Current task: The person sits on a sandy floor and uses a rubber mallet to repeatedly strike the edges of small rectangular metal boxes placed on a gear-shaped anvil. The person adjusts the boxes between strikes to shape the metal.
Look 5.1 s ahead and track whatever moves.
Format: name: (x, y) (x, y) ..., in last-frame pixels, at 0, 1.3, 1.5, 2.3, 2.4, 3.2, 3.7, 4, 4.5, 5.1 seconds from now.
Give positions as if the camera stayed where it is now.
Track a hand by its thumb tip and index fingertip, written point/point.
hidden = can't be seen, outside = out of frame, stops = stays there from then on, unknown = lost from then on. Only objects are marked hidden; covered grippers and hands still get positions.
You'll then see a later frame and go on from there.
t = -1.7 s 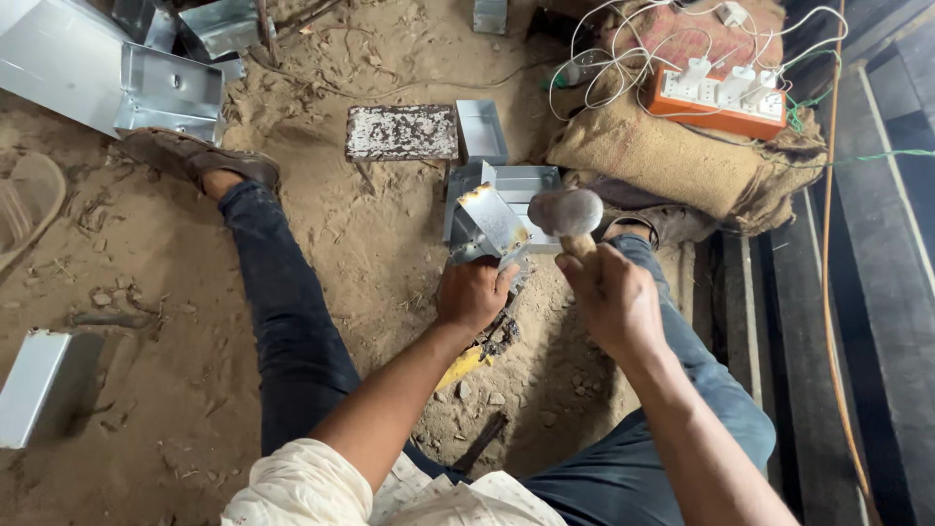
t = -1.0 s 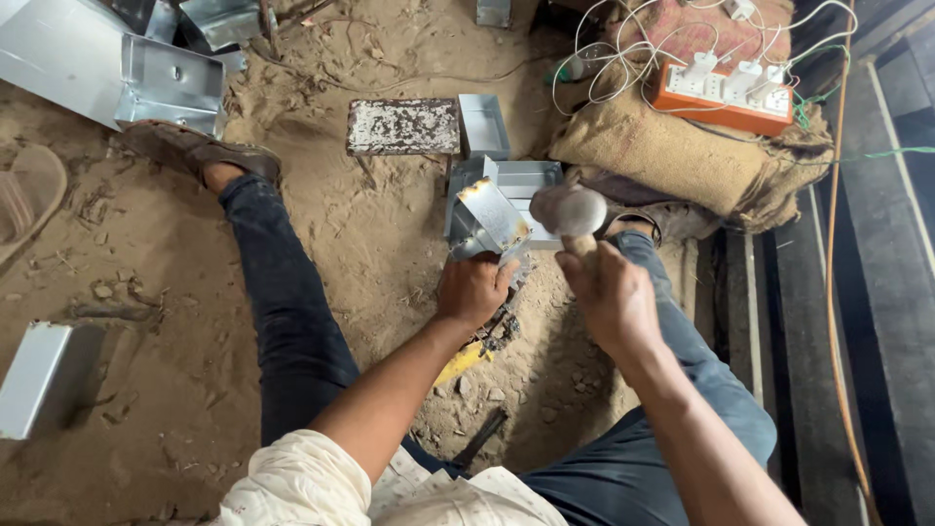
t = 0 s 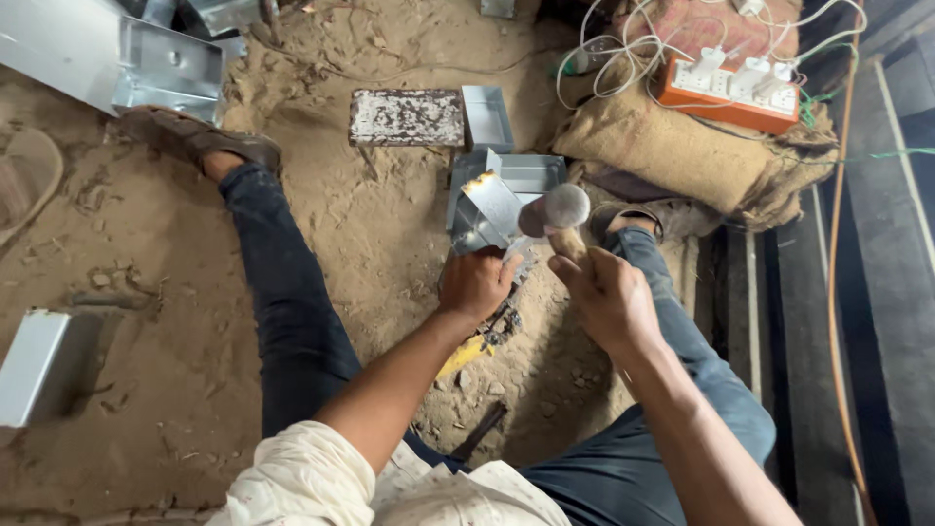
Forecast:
wooden-handled hammer: (568, 241) (566, 250) (559, 264) (553, 268) (567, 262) (558, 257) (592, 247) (583, 285) (573, 296) (555, 259)
right hand: (558, 270)/(595, 296) (552, 277)/(580, 294) (551, 277)/(584, 295) (535, 291)/(558, 294) (546, 281)/(573, 294) (546, 279)/(577, 297) (573, 260)/(607, 289) (570, 292)/(581, 315) (567, 303)/(564, 314) (549, 281)/(570, 299)

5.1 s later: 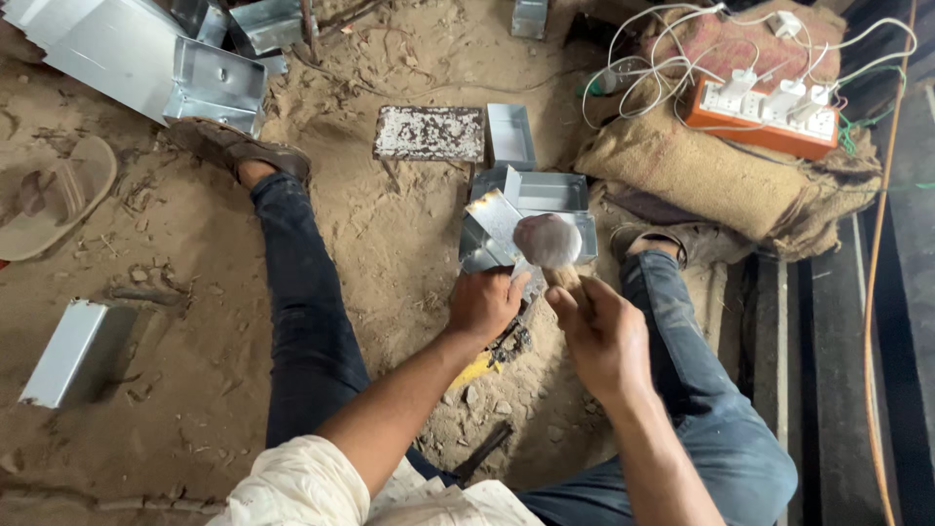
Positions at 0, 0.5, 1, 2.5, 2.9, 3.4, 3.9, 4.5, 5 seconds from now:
wooden-handled hammer: (564, 276) (588, 313) (583, 311) (607, 268) (595, 265) (603, 245) (591, 297) (593, 292) (599, 299)
rectangular sheet-metal box: (492, 234) (496, 234) (493, 245) (504, 252) (504, 257) (505, 255) (499, 250) (483, 229) (486, 236)
left hand: (529, 278)/(512, 289) (526, 278)/(513, 289) (474, 229)/(482, 233) (525, 194)/(505, 213) (527, 197)/(507, 219) (527, 201)/(506, 222) (525, 198)/(496, 220) (493, 277)/(488, 282) (510, 295)/(504, 289)
right hand: (556, 298)/(577, 317) (581, 316)/(574, 330) (579, 314)/(572, 330) (598, 273)/(591, 293) (585, 272)/(587, 292) (596, 264)/(595, 289) (588, 298)/(579, 321) (588, 292)/(578, 318) (591, 305)/(586, 306)

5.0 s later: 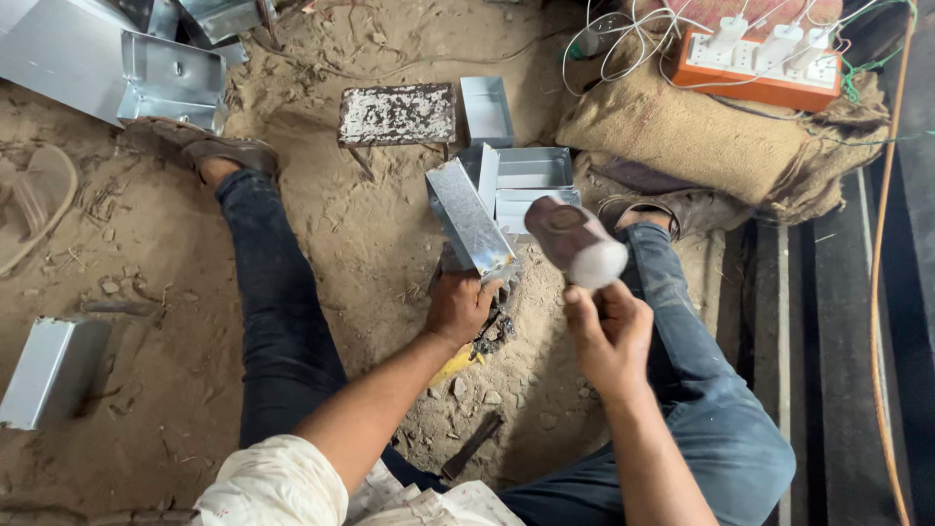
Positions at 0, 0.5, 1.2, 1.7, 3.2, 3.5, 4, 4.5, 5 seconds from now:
wooden-handled hammer: (583, 282) (539, 288) (537, 295) (509, 288) (574, 296) (587, 264) (575, 266) (581, 257) (553, 260)
rectangular sheet-metal box: (469, 221) (464, 219) (463, 216) (464, 208) (474, 240) (462, 239) stops
left hand: (497, 281)/(491, 274) (498, 279)/(491, 270) (494, 276)/(487, 275) (492, 279)/(488, 274) (467, 249)/(465, 193) (464, 264)/(487, 204) (463, 273)/(491, 213) stops
right hand: (573, 289)/(570, 290) (532, 300)/(547, 314) (522, 300)/(531, 297) (500, 312)/(524, 301) (552, 292)/(557, 307) (571, 279)/(569, 281) (562, 285)/(563, 280) (564, 277)/(566, 270) (540, 283)/(554, 297)

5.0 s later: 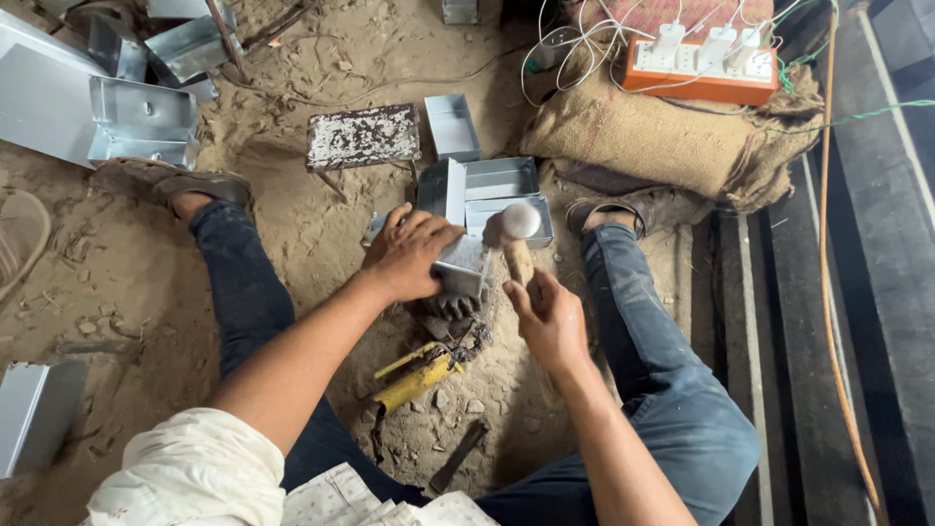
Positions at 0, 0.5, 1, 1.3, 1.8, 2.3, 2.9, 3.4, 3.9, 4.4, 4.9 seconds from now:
wooden-handled hammer: (519, 263) (539, 303) (529, 344) (529, 341) (538, 313) (561, 318) (556, 322) (554, 330) (552, 363) (549, 371) (546, 321)
rectangular sheet-metal box: (431, 256) (423, 265) (441, 284) (466, 264) (453, 260) (455, 255) (485, 246) (497, 236) (499, 235) (480, 217) (433, 255)
left hand: (436, 282)/(460, 230) (425, 290)/(447, 242) (418, 297)/(442, 292) (427, 266)/(443, 277) (455, 340)/(436, 288) (458, 318)/(455, 303) (501, 320)/(507, 312) (522, 378)/(529, 347) (522, 386)/(532, 359) (512, 370)/(524, 370) (461, 294)/(473, 302)
right hand: (507, 286)/(524, 298) (528, 311)/(535, 317) (525, 360)/(546, 358) (526, 361)/(547, 354) (536, 311)/(538, 352) (543, 333)/(547, 345) (538, 325)/(537, 335) (540, 329)/(527, 339) (532, 323)/(516, 321) (533, 326)/(521, 329) (529, 324)/(531, 336)

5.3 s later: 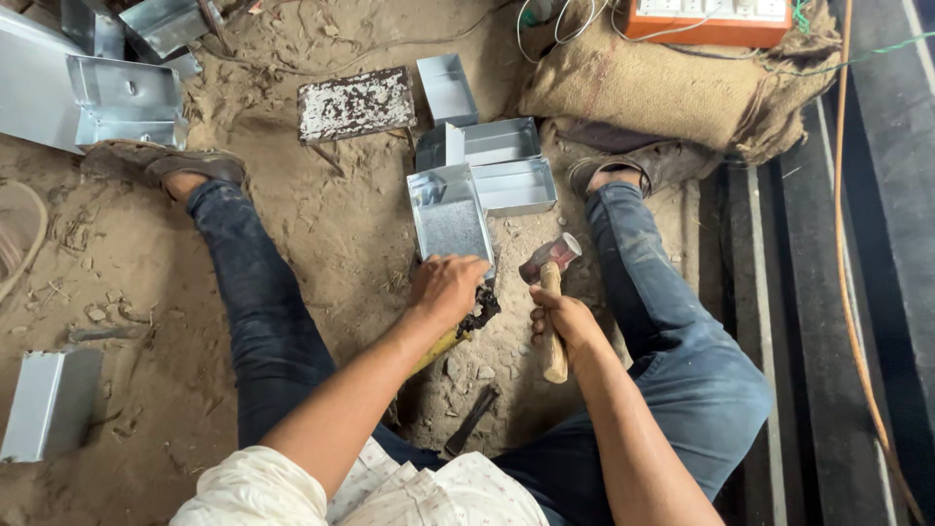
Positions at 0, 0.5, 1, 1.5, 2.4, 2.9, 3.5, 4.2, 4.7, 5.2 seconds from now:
wooden-handled hammer: (551, 286) (551, 290) (550, 284) (547, 279) (553, 277) (554, 274) (554, 277) (553, 277) (530, 266) (459, 213)
dark steel chisel: (472, 418) (472, 418) (474, 420) (474, 414) (437, 230) (434, 209) stops
left hand: (475, 270)/(481, 281) (494, 293)/(493, 281) (487, 417)/(472, 397) (484, 414)/(477, 408) (434, 223)/(437, 219) (435, 213)/(440, 192) (448, 216)/(442, 198) (447, 216)/(441, 195) (449, 224)/(444, 202) (450, 224)/(442, 205)
right hand: (533, 291)/(537, 304) (533, 294)/(536, 307) (534, 288)/(536, 298) (534, 282)/(535, 294) (538, 276)/(538, 286) (539, 274)/(541, 286) (538, 277)/(540, 287) (531, 284)/(537, 298) (512, 296)/(521, 293) (453, 239)/(476, 263)

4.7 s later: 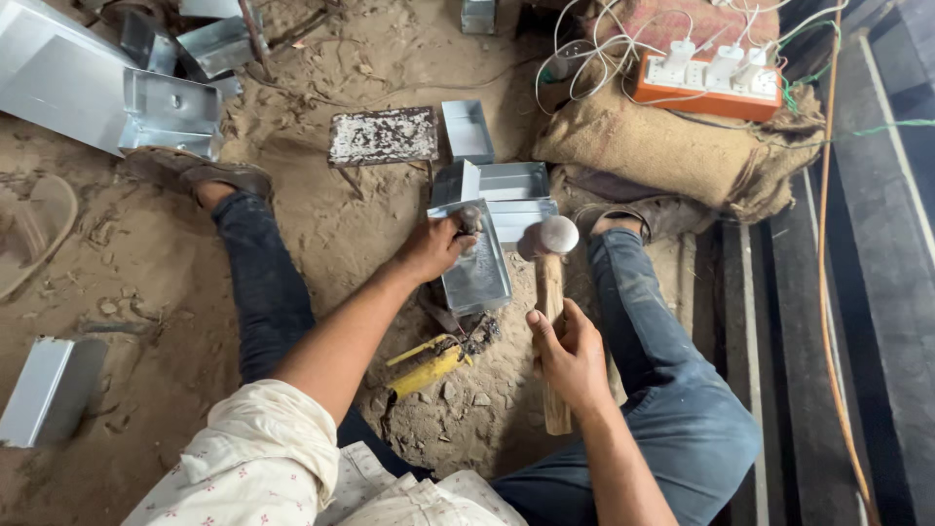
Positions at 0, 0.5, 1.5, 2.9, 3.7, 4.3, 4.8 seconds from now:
wooden-handled hammer: (549, 285) (492, 229) (540, 341) hidden hidden hidden hidden
rectangular sheet-metal box: (470, 259) (470, 259) (472, 259) (477, 275) (451, 257) (442, 256) (453, 259)
dark steel chisel: (469, 231) (466, 228) (422, 293) (423, 303) (394, 299) stops
left hand: (471, 242)/(467, 221) (472, 243)/(465, 224) (456, 284)/(436, 295) (451, 303)/(453, 303) (432, 294)/(421, 304) (415, 290)/(407, 302) (426, 298)/(415, 299)
right hand: (531, 311)/(538, 310) (486, 251)/(502, 277) (536, 348)/(558, 355) (484, 343)/(517, 262) (561, 281)/(521, 251) (576, 295)/(513, 258) (556, 308)/(516, 256)

